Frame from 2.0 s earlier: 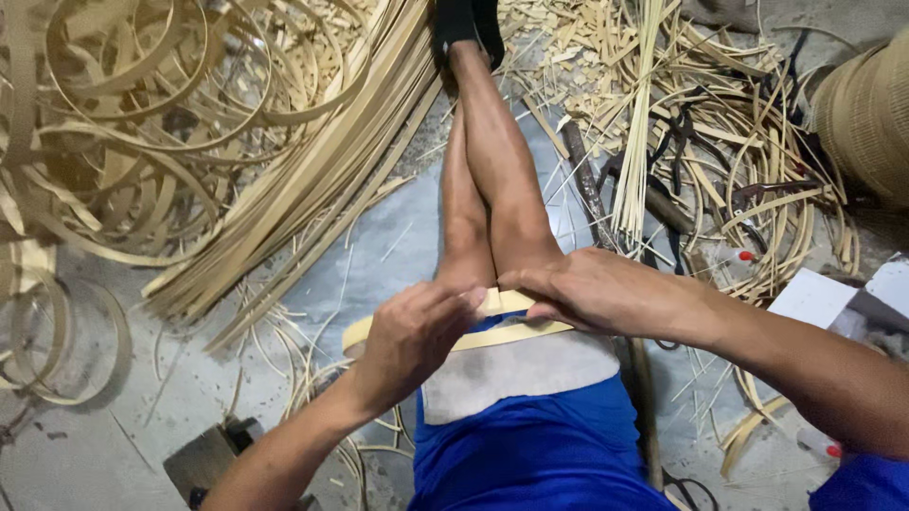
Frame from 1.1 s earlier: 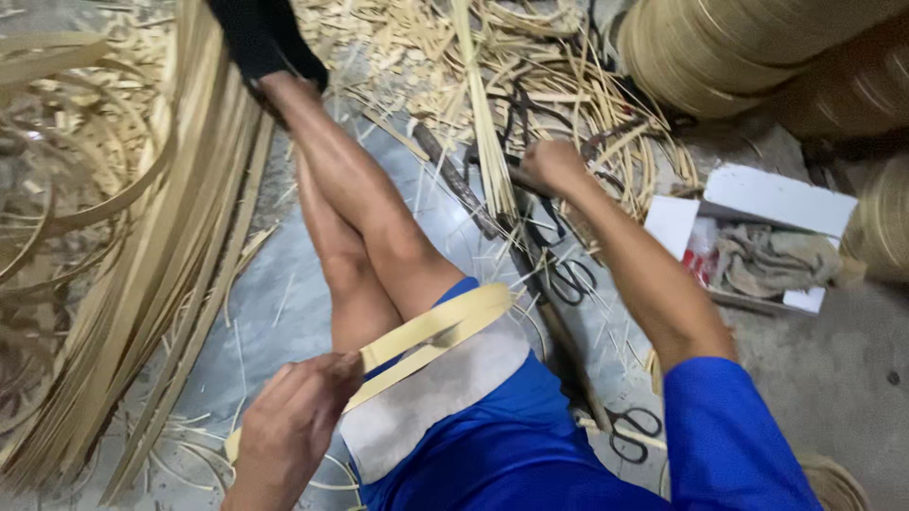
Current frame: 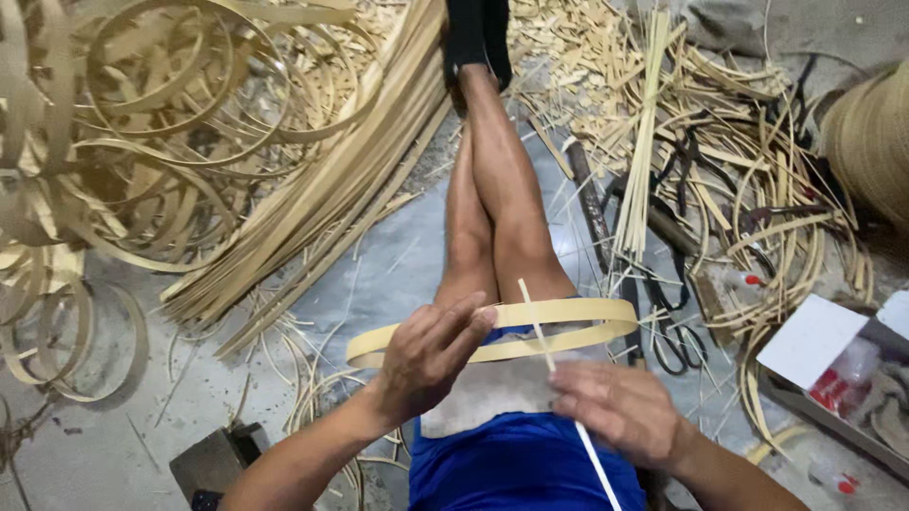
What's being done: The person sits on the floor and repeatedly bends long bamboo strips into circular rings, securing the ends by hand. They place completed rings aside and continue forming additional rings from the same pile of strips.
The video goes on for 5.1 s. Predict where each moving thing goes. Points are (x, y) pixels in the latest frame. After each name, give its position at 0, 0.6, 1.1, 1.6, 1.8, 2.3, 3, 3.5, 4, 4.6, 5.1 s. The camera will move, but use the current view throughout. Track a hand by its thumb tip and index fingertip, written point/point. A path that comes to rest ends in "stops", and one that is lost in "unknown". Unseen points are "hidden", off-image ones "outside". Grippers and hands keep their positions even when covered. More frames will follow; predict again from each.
wide bamboo strip ring: (494, 331) (492, 336) (499, 333) (510, 329) (515, 333) (504, 336) (490, 343) (499, 340) (494, 351) (495, 325) (457, 308)
thin bamboo binding strip: (565, 397) (526, 285) (528, 239) (523, 416) (497, 280) (498, 358) (486, 345) (487, 292) (495, 329) (481, 384) (440, 242)
left hand: (473, 339)/(488, 308) (488, 354)/(504, 319) (486, 353)/(513, 323) (487, 352)/(508, 324) (494, 348)/(509, 319) (477, 331)/(486, 310) (472, 323)/(480, 298) (484, 330)/(489, 294) (485, 328)/(477, 303) (468, 295)/(472, 278) (414, 260)/(426, 249)
right hand: (577, 417)/(577, 399) (527, 264)/(534, 272) (544, 271)/(560, 275) (540, 397)/(512, 375) (500, 275)/(499, 279) (516, 402)/(489, 377) (515, 367)/(478, 348) (490, 289)/(498, 287) (479, 286)/(469, 270) (487, 364)/(462, 342) (454, 264)/(461, 252)

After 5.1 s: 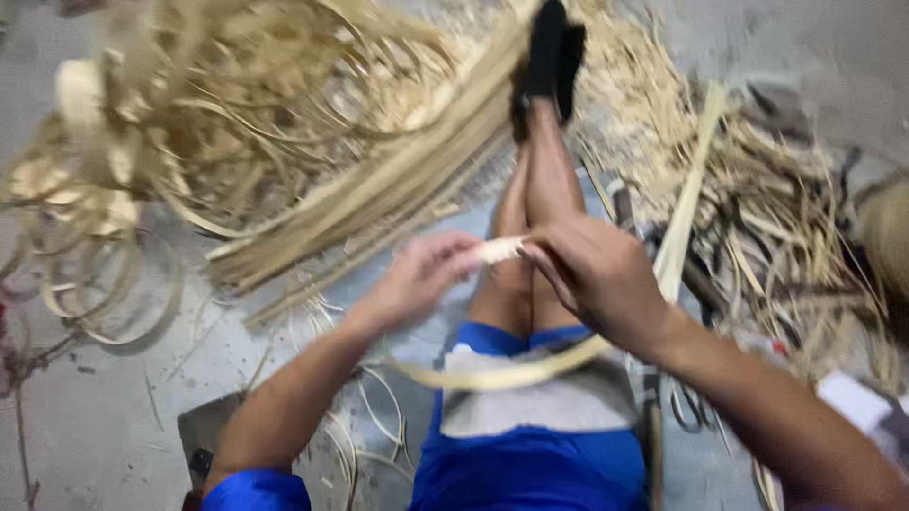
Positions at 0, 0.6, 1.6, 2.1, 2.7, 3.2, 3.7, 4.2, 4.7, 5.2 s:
wide bamboo strip ring: (508, 312) (503, 238) (539, 261) (523, 298) (487, 186) (556, 261) (549, 241) (501, 301) (495, 269) (546, 299)
thin bamboo binding strip: (504, 251) (485, 288) (513, 301) (545, 314) (537, 240) (519, 333) hidden hidden hidden hidden
left hand: (474, 267)/(484, 261) (453, 268)/(462, 255) (502, 301)/(509, 304) (535, 351)/(533, 351) (487, 251)/(504, 246) (492, 270)/(513, 280) (455, 237)/(473, 245) (440, 210)/(421, 221) (427, 211)/(407, 179) (456, 238)/(461, 217)
right hand: (521, 266)/(527, 259) (512, 322)/(505, 315) (523, 313)/(519, 312) (544, 258)/(546, 254) (541, 278)/(534, 255) (539, 332)/(523, 314) (603, 268)/(590, 253) (611, 270)/(609, 233) (611, 283)/(623, 246) (544, 212)/(535, 178)

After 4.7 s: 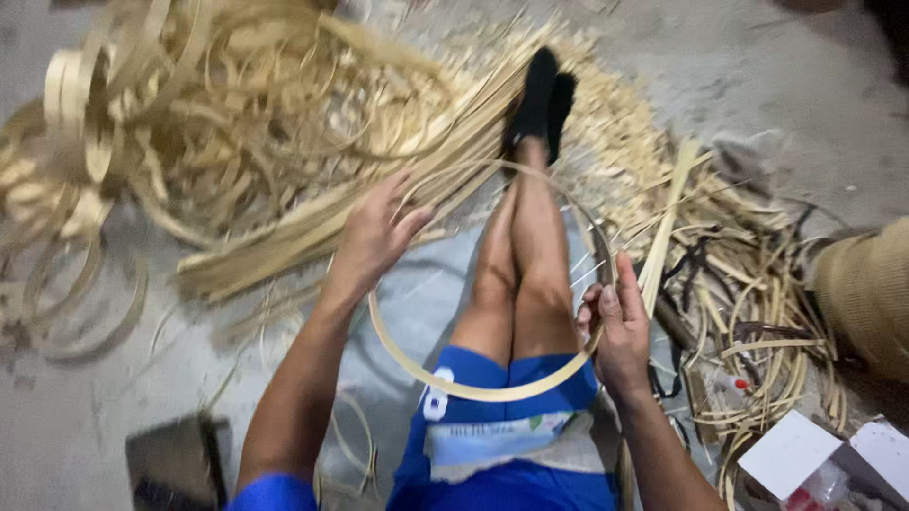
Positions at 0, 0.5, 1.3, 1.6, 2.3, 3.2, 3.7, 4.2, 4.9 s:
wide bamboo strip ring: (490, 280) (542, 313) (537, 294) (524, 308) (490, 303) (560, 237) (540, 197) (530, 207) (521, 257)
left hand: (427, 216)/(409, 182) (455, 246)/(461, 225) (429, 245)/(433, 215) (436, 211)/(441, 193) (492, 192)/(478, 191) (437, 214)/(441, 174) (440, 244)/(442, 218) (435, 253)/(431, 224) (458, 230)/(435, 182)
right hand: (602, 301)/(614, 266) (546, 226)/(540, 192) (601, 210)/(591, 177) (599, 245)/(578, 209) (591, 265)/(580, 225) (697, 224)/(691, 189) (663, 223)/(666, 197) (641, 247)/(653, 218) (629, 240)/(626, 215)

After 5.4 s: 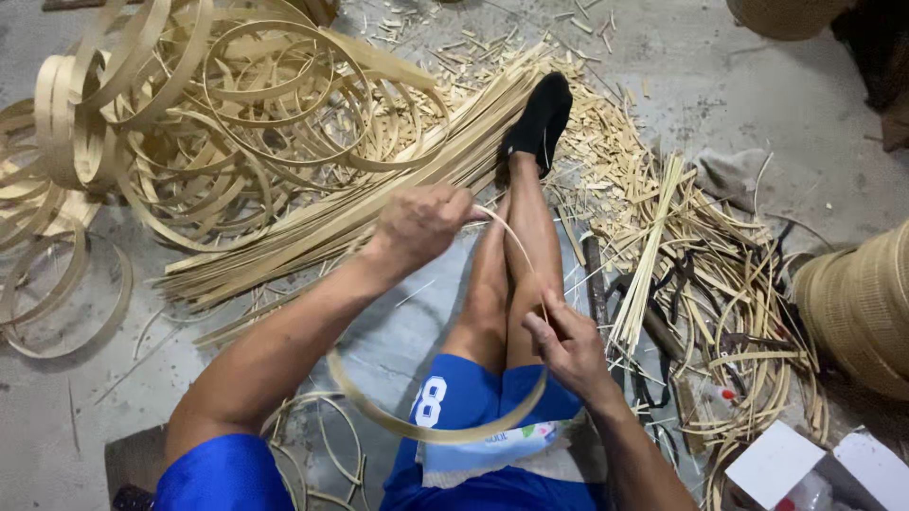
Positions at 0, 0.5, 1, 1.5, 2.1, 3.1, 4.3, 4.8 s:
wide bamboo strip ring: (440, 319) (523, 242) (499, 241) hidden hidden hidden hidden hidden
wide bamboo strip ring: hidden hidden hidden hidden hidden hidden (433, 198) (535, 304)
grey lap cloth with printed underside: (504, 454) (504, 454) (504, 454) (504, 454) (508, 406) (550, 362) (531, 383) (531, 383)
left hand: (484, 215)/(458, 211) (423, 211)/(411, 167) (394, 282)/(394, 259) (344, 243)/(353, 244) (439, 384)/(434, 372) (503, 393)/(507, 349) (363, 280)/(358, 283) (452, 305)/(472, 290)
right hand: (531, 323)/(528, 310) (633, 273)/(641, 244) (609, 287)/(612, 263) (560, 304)/(554, 286) (605, 391)/(594, 376) (576, 393)/(580, 351) (597, 313)/(593, 302) (773, 311)/(752, 302)

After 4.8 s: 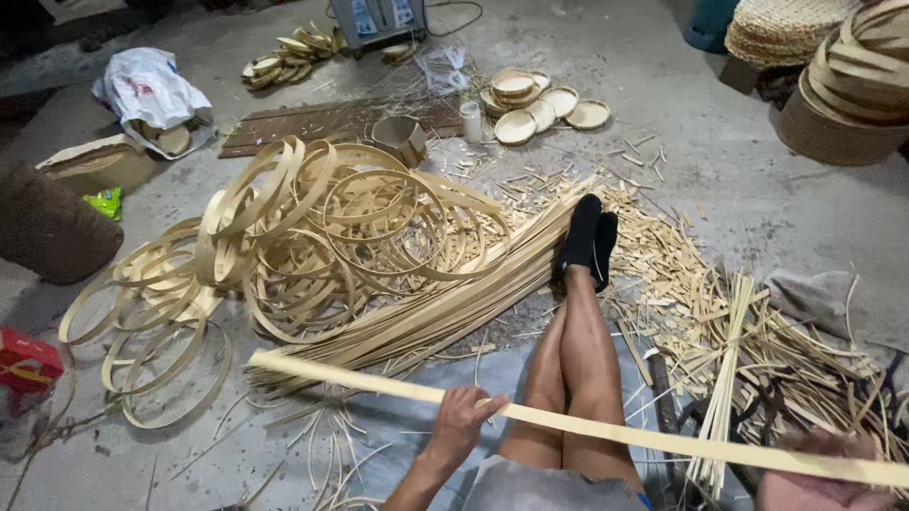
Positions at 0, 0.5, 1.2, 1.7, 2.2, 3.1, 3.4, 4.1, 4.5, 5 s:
wide bamboo strip ring: (575, 423) (614, 429) (552, 406) (555, 466) (512, 478) (571, 469) (578, 477) (586, 480) (582, 476) (581, 461)
thin bamboo binding strip: hidden hidden hidden hidden hidden hidden hidden outside (660, 417) (676, 447)
left hand: (487, 413)/(508, 399) (495, 404)/(510, 405) (496, 398)/(498, 391) (318, 389)/(341, 366) (334, 316)/(344, 305) (567, 468)/(579, 446) (568, 467)/(578, 446) (532, 440)/(540, 423) (522, 439)/(532, 424) (559, 447)/(570, 431)
right hand: (875, 471)/(844, 455) (899, 510)/(855, 498) outside (593, 279)/(594, 267) unknown

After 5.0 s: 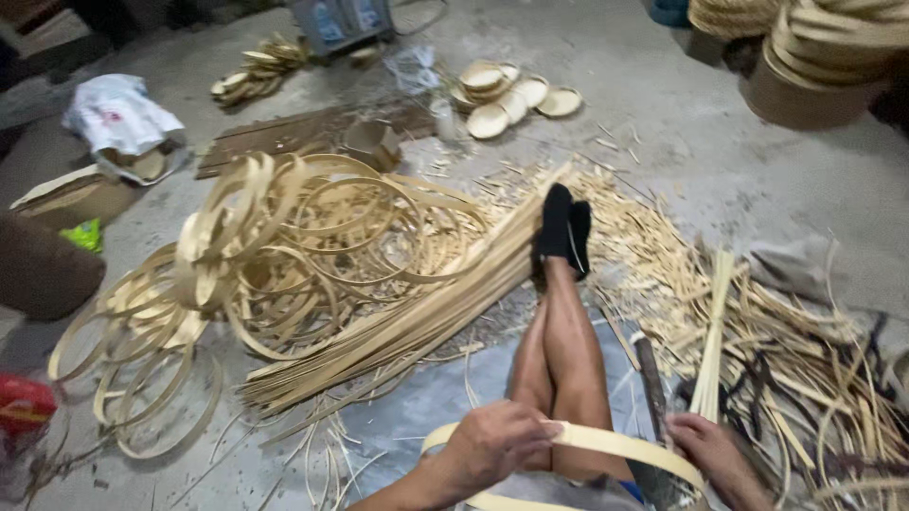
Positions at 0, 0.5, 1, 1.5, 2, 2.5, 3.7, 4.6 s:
wide bamboo strip ring: (565, 461) (537, 460) (561, 440) (575, 449) (578, 454) (577, 444) (571, 462) (564, 453)
thin bamboo binding strip: (665, 426) (647, 469) outside outside (578, 410) (577, 447) (557, 391) (554, 494)
left hand: (543, 450)/(552, 432) (544, 452)/(563, 434) (535, 444)/(555, 420) (549, 458)/(572, 430) (558, 472)/(578, 446) (550, 457)/(572, 438) (553, 460)/(562, 425) (546, 435)/(557, 424)
right hand: (667, 422)/(659, 417) (644, 473)/(641, 453) (589, 508)/(588, 476) (593, 510)/(589, 485) (578, 427)/(590, 442) outside/(575, 478) (564, 396)/(571, 403) (580, 481)/(557, 452)

